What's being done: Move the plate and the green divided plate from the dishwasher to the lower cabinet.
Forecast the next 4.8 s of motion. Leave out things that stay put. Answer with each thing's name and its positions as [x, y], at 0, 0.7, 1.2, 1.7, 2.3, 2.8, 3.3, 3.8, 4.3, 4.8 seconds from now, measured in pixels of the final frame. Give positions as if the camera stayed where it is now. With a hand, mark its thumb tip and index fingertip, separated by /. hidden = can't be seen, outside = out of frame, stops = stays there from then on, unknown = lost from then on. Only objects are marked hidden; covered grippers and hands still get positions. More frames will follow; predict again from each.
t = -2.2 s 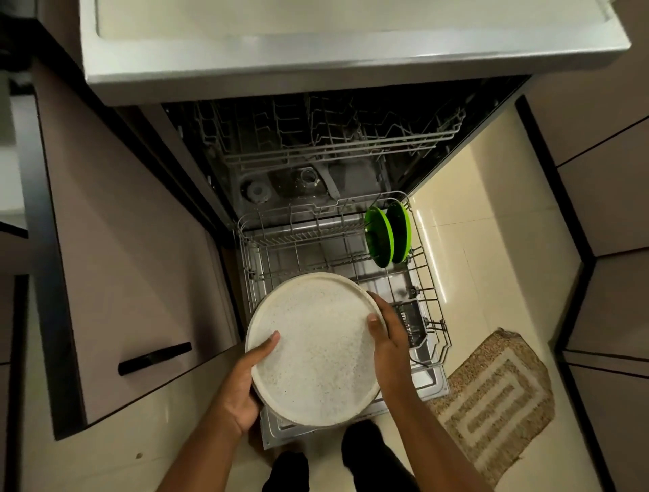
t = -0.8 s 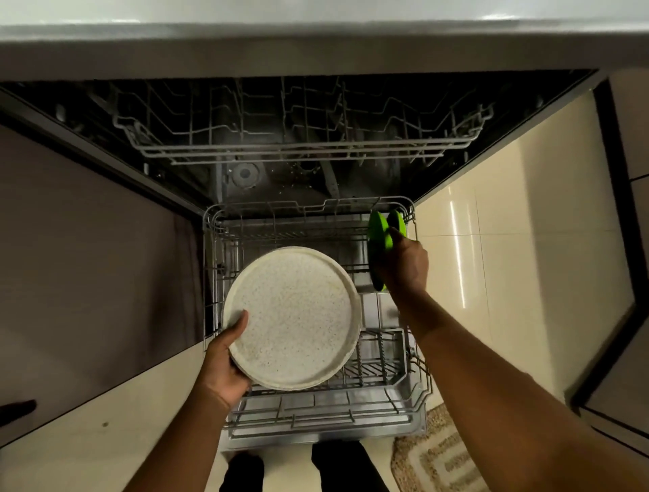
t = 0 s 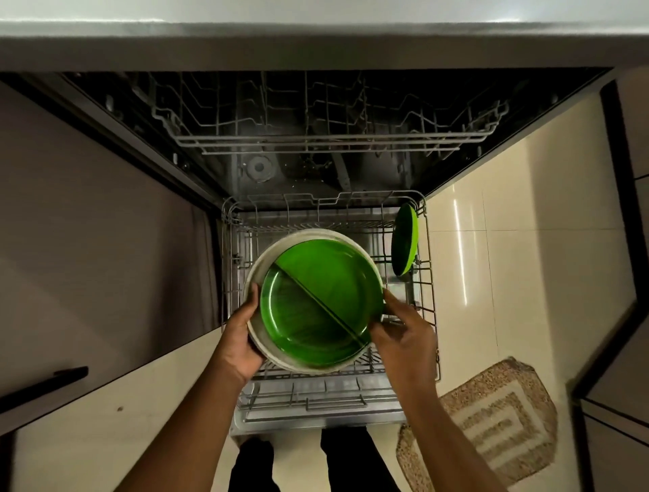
white speckled plate stack: [315, 301] [323, 297] [318, 304] [306, 339] outside hidden hidden hidden hidden hidden
green leaf-pattern plate: [321, 302] [323, 301] [318, 306] [303, 331] hidden hidden hidden hidden hidden hidden
green leaf-pattern plate: [405, 239] [405, 239] [443, 240] [349, 340] [257, 465] outside hidden hidden hidden hidden
left hand: [256, 289]/[276, 281] [262, 291]/[284, 285] [258, 299]/[279, 291] [249, 314]/[272, 307] [166, 422]/[214, 419] outside unknown
right hand: [369, 321]/[380, 288] [403, 247]/[424, 243] [467, 270]/[460, 274] [410, 363]/[401, 367] [330, 489]/[370, 430] outside unknown

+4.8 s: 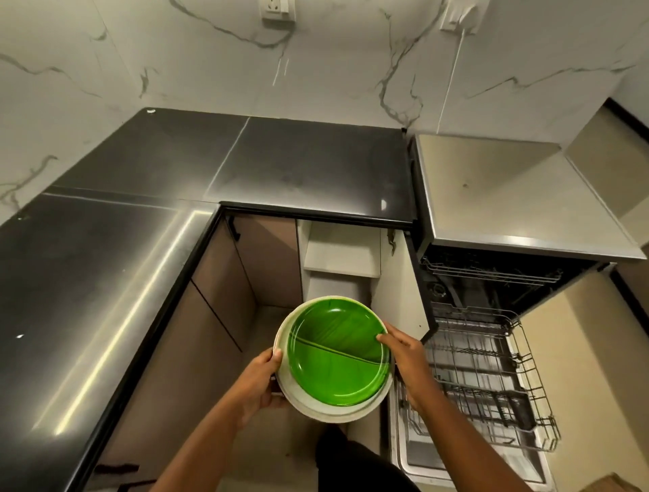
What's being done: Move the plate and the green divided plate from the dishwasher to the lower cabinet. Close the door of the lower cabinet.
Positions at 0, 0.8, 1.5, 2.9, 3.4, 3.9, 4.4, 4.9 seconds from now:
white speckled plate stack: [334, 360] [334, 290] [344, 260] [345, 238] stops
green leaf-pattern plate: [339, 351] [339, 287] [345, 254] [347, 234] stops
left hand: [280, 352]/[293, 356] [310, 296]/[311, 295] [321, 261]/[321, 260] [343, 275]/[338, 257] [337, 276]/[333, 269] [313, 291]/[311, 271] [324, 308]/[319, 265] [387, 306]/[380, 269]
right hand: [379, 339]/[378, 323] [361, 294]/[363, 289] [364, 261]/[364, 262] [333, 280]/[345, 262] [338, 278]/[344, 268] [329, 294]/[339, 274] [346, 303]/[366, 270] [415, 312]/[440, 283]

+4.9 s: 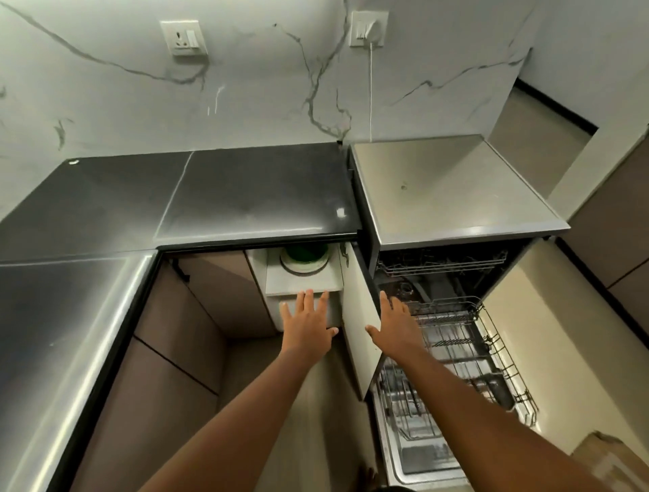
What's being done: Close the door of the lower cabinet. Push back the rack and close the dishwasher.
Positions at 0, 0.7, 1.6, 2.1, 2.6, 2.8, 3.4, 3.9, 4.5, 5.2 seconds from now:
brown cabinet door with black handle: [360, 314] [341, 307] [317, 289] [311, 284] [318, 287] [321, 288] [299, 283] stops
left hand: [336, 326]/[324, 289] [329, 341]/[321, 309] [254, 313]/[251, 282] [237, 290]/[247, 262] [243, 278]/[247, 253] [246, 283]/[247, 257] [282, 307]/[288, 293] [364, 334]/[365, 306] [487, 392]/[477, 345] [505, 400]/[487, 366]
right hand: [366, 325]/[387, 291] [335, 342]/[337, 311] [262, 296]/[264, 299] [258, 272]/[258, 278] [251, 261]/[257, 267] [257, 268]/[260, 265] [302, 305]/[305, 296] [403, 349]/[399, 332] [526, 399]/[526, 369] [556, 407]/[556, 378]

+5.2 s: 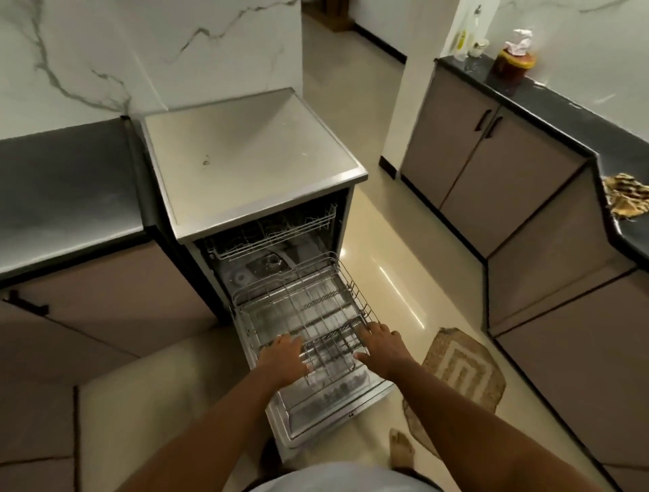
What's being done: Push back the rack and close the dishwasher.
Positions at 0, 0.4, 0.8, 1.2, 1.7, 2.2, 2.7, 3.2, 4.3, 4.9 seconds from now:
wire dishwasher rack with cutlery basket: [307, 325] [307, 325] [307, 325] [311, 323] [296, 291] [277, 254] [279, 254] [282, 262] stops
silver dishwasher door: [312, 355] [312, 355] [312, 355] [312, 355] [312, 355] [312, 355] [312, 355] [312, 355] [321, 336] [314, 295]
left hand: [312, 364]/[301, 333] [345, 385]/[326, 360] [355, 404]/[336, 379] [348, 404]/[329, 374] [325, 355]/[306, 327] [298, 297]/[284, 274] [289, 295]/[283, 276] [314, 410]/[308, 407] [345, 426]/[327, 396] [301, 325]/[281, 308]
right hand: [354, 352]/[356, 323] [384, 352]/[376, 329] [373, 381]/[361, 357] [362, 392]/[346, 362] [322, 355]/[321, 317] [296, 296]/[293, 265] [300, 291]/[294, 265] [363, 381]/[367, 386] [383, 345]/[385, 360] [362, 275]/[363, 279]

